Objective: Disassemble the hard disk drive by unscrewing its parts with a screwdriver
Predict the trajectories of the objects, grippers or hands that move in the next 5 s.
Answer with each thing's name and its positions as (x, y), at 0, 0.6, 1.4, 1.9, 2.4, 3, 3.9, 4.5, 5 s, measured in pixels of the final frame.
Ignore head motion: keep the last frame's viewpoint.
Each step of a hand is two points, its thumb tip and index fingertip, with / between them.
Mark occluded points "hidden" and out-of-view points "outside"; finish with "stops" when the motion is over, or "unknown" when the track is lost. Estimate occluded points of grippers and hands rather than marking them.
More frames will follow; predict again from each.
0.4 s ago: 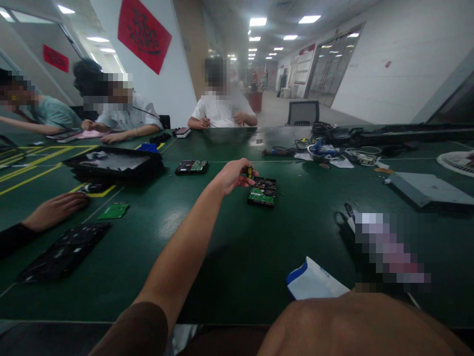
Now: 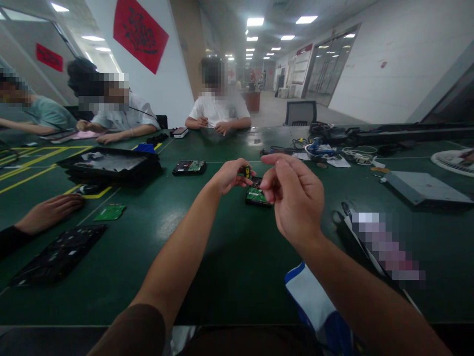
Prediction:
right hand: (280, 163)/(261, 159) (265, 191)/(266, 192) (268, 195)/(271, 196) (268, 196)/(271, 197) (267, 195)/(271, 197) (267, 195)/(271, 197) (265, 196)/(266, 199) (261, 202)/(265, 199) (260, 202)/(260, 199)

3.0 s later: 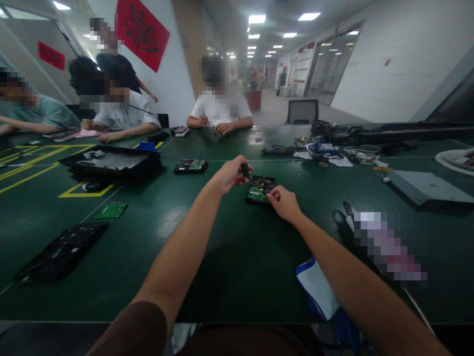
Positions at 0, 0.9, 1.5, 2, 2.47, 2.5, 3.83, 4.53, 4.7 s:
right hand: (269, 195)/(272, 196) (266, 195)/(267, 199) (262, 201)/(266, 198) (261, 201)/(261, 198) stops

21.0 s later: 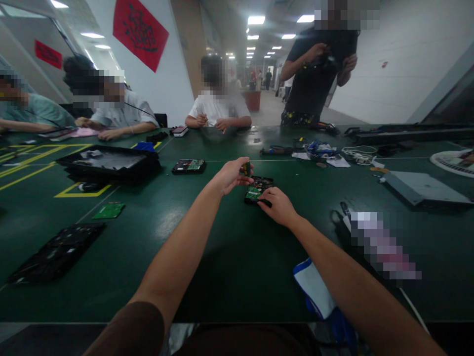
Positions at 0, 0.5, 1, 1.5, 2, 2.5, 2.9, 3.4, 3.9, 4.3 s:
right hand: (259, 202)/(258, 199) (276, 187)/(274, 187) (282, 192)/(281, 190) (281, 191)/(281, 192) (266, 190)/(266, 191) (261, 189)/(263, 190) (252, 194)/(255, 195) (259, 188)/(261, 190) (258, 196)/(254, 196) (271, 187)/(269, 183)

